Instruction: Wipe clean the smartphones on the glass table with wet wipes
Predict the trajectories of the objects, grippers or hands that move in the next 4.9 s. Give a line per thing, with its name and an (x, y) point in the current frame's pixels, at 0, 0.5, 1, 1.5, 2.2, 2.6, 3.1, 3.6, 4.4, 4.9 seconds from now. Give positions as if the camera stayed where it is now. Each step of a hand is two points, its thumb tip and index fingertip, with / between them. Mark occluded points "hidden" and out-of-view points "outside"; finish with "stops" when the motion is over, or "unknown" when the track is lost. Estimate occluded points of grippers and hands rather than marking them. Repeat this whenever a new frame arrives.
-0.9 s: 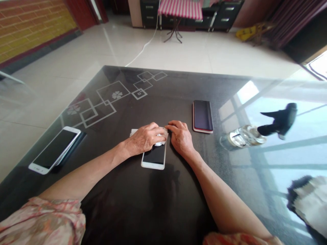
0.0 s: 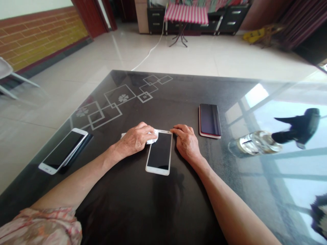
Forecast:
white wet wipe: (152, 137) (154, 134) (154, 135) (154, 134) (161, 125) (162, 127) (161, 126) (161, 126) (161, 125) (157, 127)
white smartphone: (159, 152) (160, 152) (159, 152) (159, 151) (163, 142) stops
left hand: (149, 135)/(157, 139) (151, 133)/(158, 135) (151, 134)/(159, 135) (152, 133)/(159, 136) (159, 125)/(166, 127) (159, 126)/(165, 128) (159, 126)/(165, 128) (158, 125)/(165, 129) (158, 124)/(165, 128) (152, 124)/(161, 129)
right hand: (180, 135)/(169, 131) (176, 137)/(170, 132) (172, 145)/(170, 130) (168, 176)/(168, 134) (168, 167)/(172, 127) stops

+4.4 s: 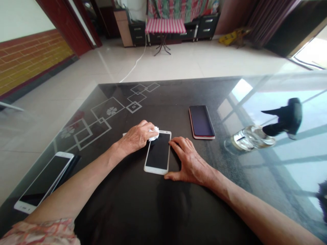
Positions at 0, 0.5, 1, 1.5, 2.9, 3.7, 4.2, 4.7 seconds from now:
white wet wipe: (153, 134) (149, 137) (148, 137) (147, 148) (143, 169) (157, 168) (160, 168) (156, 166)
left hand: (150, 133)/(157, 136) (144, 135)/(153, 138) (144, 136)/(153, 140) (144, 145)/(152, 148) (142, 170)/(148, 171) (157, 172)/(160, 172) (160, 171)/(163, 171) (152, 163)/(160, 167)

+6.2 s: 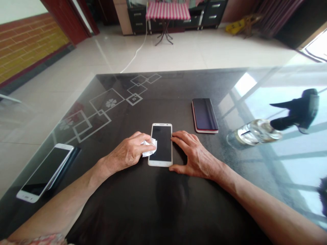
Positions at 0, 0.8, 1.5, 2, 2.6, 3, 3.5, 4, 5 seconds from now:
white wet wipe: (149, 148) (160, 146) (166, 131) (166, 129) (164, 128) (164, 128) (156, 126) (163, 125) (149, 117)
left hand: (142, 146)/(155, 150) (160, 144)/(165, 148) (162, 131)/(169, 135) (162, 128)/(168, 133) (161, 129)/(165, 131) (162, 129)/(166, 130) (154, 126)/(159, 130) (160, 124)/(165, 128) (145, 116)/(154, 120)

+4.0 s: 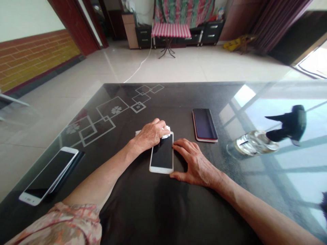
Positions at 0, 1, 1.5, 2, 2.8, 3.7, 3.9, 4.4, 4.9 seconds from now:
white wet wipe: (165, 132) (152, 124) (153, 131) (154, 131) (155, 136) (158, 131) (158, 132) (155, 149) (155, 148)
left hand: (162, 131)/(167, 135) (148, 123)/(156, 127) (148, 129)/(154, 136) (148, 129)/(154, 136) (150, 132)/(157, 139) (151, 130)/(161, 133) (153, 131)/(160, 135) (150, 150)/(159, 151) (148, 150)/(159, 148)
right hand: (171, 175)/(171, 148) (171, 175)/(171, 148) (171, 175)/(170, 147) (171, 175)/(170, 147) (171, 175)/(170, 148) (170, 174)/(170, 147) (170, 175)/(170, 147) (169, 174)/(170, 146) (173, 162)/(172, 150)

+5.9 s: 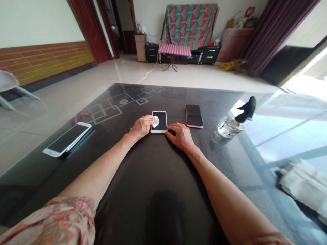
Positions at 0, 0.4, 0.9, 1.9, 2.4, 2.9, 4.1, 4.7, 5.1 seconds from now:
white wet wipe: (155, 122) (155, 122) (154, 122) (150, 129) (154, 130) (154, 129) (149, 128) stops
left hand: (150, 122)/(158, 123) (150, 122)/(158, 123) (148, 121)/(156, 122) (155, 129)/(155, 129) (158, 129)/(159, 130) (155, 128)/(156, 130) (151, 128)/(152, 128) stops

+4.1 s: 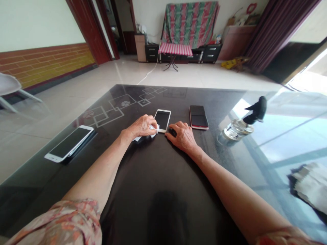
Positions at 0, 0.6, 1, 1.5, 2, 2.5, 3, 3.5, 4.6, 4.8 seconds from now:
white wet wipe: (152, 131) (152, 130) (153, 131) (150, 129) (152, 128) (154, 130) (154, 129) (150, 128) (144, 131) (144, 131)

